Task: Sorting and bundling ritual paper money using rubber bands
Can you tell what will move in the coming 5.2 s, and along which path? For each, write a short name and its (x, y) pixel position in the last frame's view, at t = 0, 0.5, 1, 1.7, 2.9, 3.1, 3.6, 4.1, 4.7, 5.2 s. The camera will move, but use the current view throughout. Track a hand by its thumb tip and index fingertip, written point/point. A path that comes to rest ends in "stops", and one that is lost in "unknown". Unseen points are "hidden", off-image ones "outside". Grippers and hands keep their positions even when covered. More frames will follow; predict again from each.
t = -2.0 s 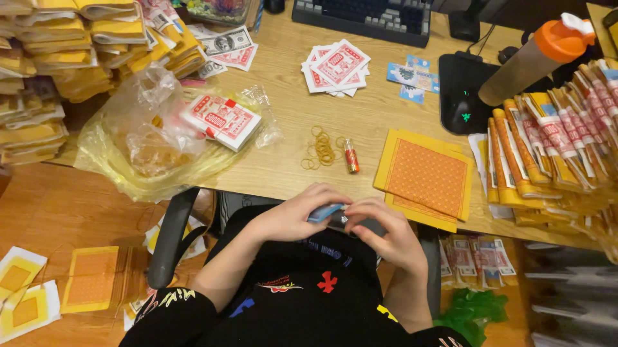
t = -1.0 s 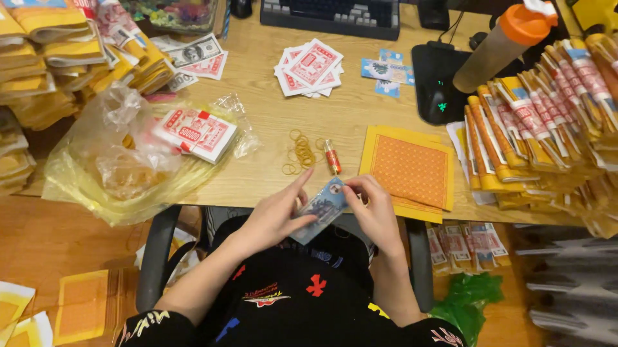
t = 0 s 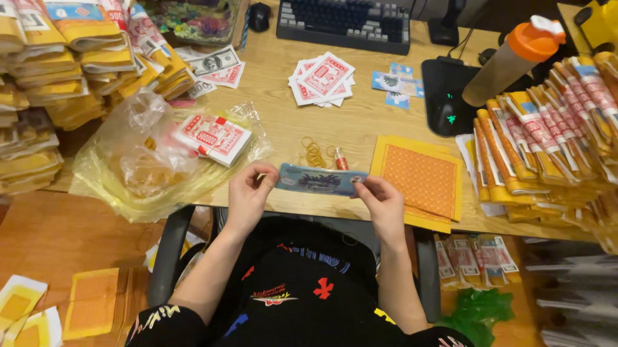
stack of blue ritual banknotes: (321, 180) (311, 179) (310, 187) (374, 203) (281, 173) (284, 175) (290, 184) (288, 182) (293, 184) (282, 179)
red lighter: (340, 160) (340, 160) (340, 160) (340, 160) (337, 147) (338, 146) (316, 174) (295, 200) hidden hidden
left hand: (276, 171)/(276, 174) (264, 161)/(265, 167) (266, 174)/(267, 173) (205, 192)/(213, 187) (256, 154)/(300, 151) (276, 162)/(306, 156) (285, 173)/(310, 170) (278, 167)/(314, 153) (276, 176)/(316, 174) (283, 169)/(307, 162)
right hand: (355, 186)/(359, 177) (344, 190)/(349, 182) (342, 198)/(347, 192) (414, 193)/(418, 189) (335, 149)/(335, 138) (339, 147)/(332, 133) (291, 205)/(283, 202) (295, 198)/(298, 190) (300, 200)/(294, 198) (289, 205)/(281, 199)

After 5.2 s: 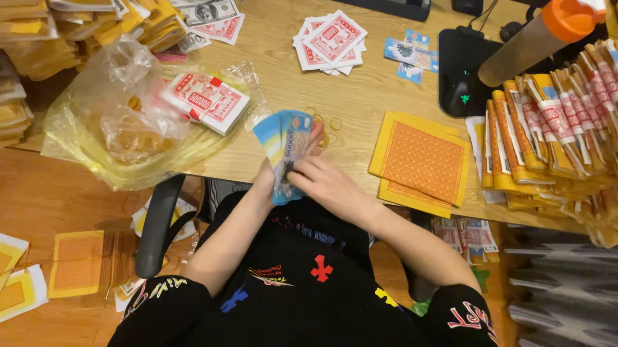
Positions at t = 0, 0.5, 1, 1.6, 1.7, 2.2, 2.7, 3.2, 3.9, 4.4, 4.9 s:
stack of blue ritual banknotes: (286, 152) (285, 144) (288, 145) (292, 149) (291, 147) (291, 144) (287, 138) (287, 138) (286, 130) (281, 137) (282, 136)
red lighter: hidden (289, 168) hidden hidden hidden (293, 157) (286, 163) (285, 160) (283, 154) hidden hidden
left hand: (288, 143)/(313, 136) (276, 124)/(315, 128) (256, 120)/(304, 114) (263, 129)/(308, 124) (264, 129)/(308, 125) (262, 122)/(305, 118) (254, 124)/(303, 128) (262, 124)/(295, 130) (260, 119)/(290, 137) (259, 112)/(280, 138) (252, 116)/(294, 124)
right hand: (295, 183)/(286, 176) (281, 174)/(291, 157) (294, 168)/(291, 166) (291, 165)/(290, 161) (296, 160)/(293, 160) (288, 165)/(293, 153) (282, 170)/(294, 156) (286, 158)/(285, 157) (276, 167)/(287, 153) (285, 153)/(287, 156) (292, 155)/(295, 155)

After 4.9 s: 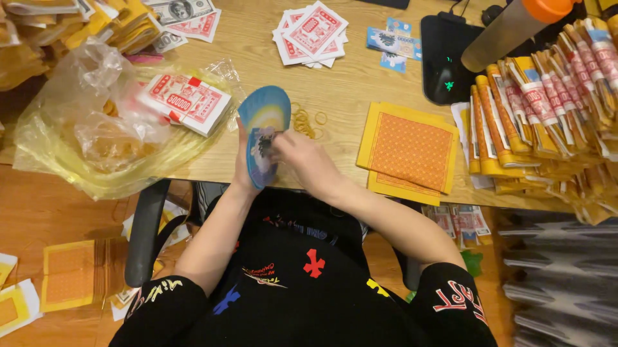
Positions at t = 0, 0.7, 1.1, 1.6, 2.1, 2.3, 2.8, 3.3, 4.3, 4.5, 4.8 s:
stack of blue ritual banknotes: (264, 133) (259, 135) (261, 129) (279, 126) (286, 133) (284, 133) (273, 134) (271, 127) (281, 109) (291, 100) (290, 99)
red lighter: hidden hidden hidden hidden (295, 138) hidden hidden hidden (278, 127) (285, 122) (287, 123)
left hand: (231, 115)/(275, 120) (239, 110)/(289, 127) (244, 107)/(292, 121) (257, 104)/(300, 113) (266, 116)/(304, 122) (267, 113)/(304, 118) (257, 117)/(291, 118) (256, 110)/(286, 111) (263, 96)/(271, 102) (246, 105)/(282, 116) (285, 124)/(278, 122)
right hand: (275, 152)/(278, 152) (267, 155)/(267, 152) (265, 152)/(276, 138) (290, 154)/(278, 147) (291, 147)/(299, 133) (289, 158)/(285, 155) (280, 152)/(280, 143) (274, 150)/(270, 147) (267, 140)/(276, 125) (276, 128)/(292, 116) (280, 126)/(291, 114)

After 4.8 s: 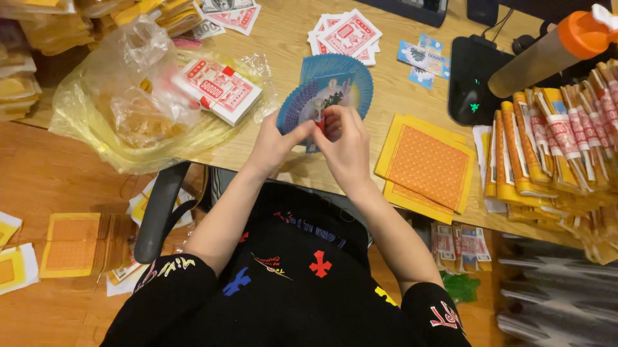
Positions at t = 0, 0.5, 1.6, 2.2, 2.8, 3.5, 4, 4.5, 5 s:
stack of blue ritual banknotes: (326, 98) (328, 100) (316, 102) (339, 120) (337, 122) (313, 139) (300, 117) stops
red lighter: (321, 121) (310, 127) hidden hidden hidden hidden hidden hidden hidden
small batch of blue banknotes: hidden hidden hidden hidden hidden (327, 139) (326, 141) (324, 159) (331, 162)
left hand: (318, 123)/(311, 120) (305, 127)/(304, 114) (306, 124)/(293, 109) (320, 138)/(311, 133) (309, 139)/(304, 134) (303, 143)/(287, 118) (327, 118)/(330, 116) (331, 125)/(335, 120) (331, 130)/(334, 118)
right hand: (312, 124)/(326, 114) (316, 130)/(314, 118) (331, 122)/(347, 93) (345, 131)/(365, 109) (363, 111)/(371, 90) (345, 132)/(350, 105) (345, 124)/(348, 101) (347, 122)/(352, 116) (350, 122)/(358, 118)

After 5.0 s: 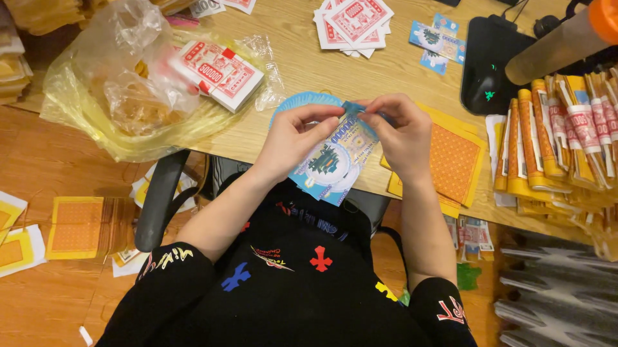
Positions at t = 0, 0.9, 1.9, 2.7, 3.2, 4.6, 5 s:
small batch of blue banknotes: (336, 156) (336, 168) (337, 142) (329, 162) (298, 109) (437, 35) (423, 34)
left hand: (337, 122)/(340, 108) (336, 126)/(339, 123) (332, 119)/(339, 119) (341, 169)/(349, 150) (303, 110)/(309, 72) (303, 117)/(313, 112) (301, 118)/(311, 116)
right hand: (358, 113)/(367, 109) (341, 133)/(350, 132) (355, 108)/(357, 91) (343, 124)/(327, 101) (340, 144)/(331, 137) (436, 45)/(440, 38) (412, 42)/(429, 32)

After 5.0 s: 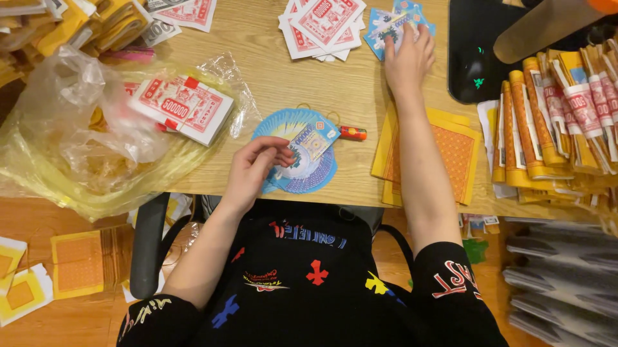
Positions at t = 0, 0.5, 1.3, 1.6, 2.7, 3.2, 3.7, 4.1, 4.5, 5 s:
small batch of blue banknotes: hidden hidden hidden hidden (306, 163) (317, 151) (316, 155) (316, 149) (301, 133) (307, 146)
left hand: (276, 149)/(288, 145) (274, 152)/(286, 147) (293, 166)/(295, 157) (294, 167)/(296, 156) (304, 142)/(306, 139) (305, 151)/(301, 128) (307, 151)/(309, 143) (313, 161)/(296, 124) (315, 159)/(322, 152) (296, 161)/(314, 128)
right hand: (389, 37)/(406, 24) (379, 47)/(406, 28) (330, 112)/(308, 105) (326, 117)/(308, 107) (320, 148)/(309, 118) (321, 149)/(311, 113) (319, 156)/(309, 117) (317, 157)/(308, 120) (318, 148)/(323, 104) (327, 140)/(330, 133)

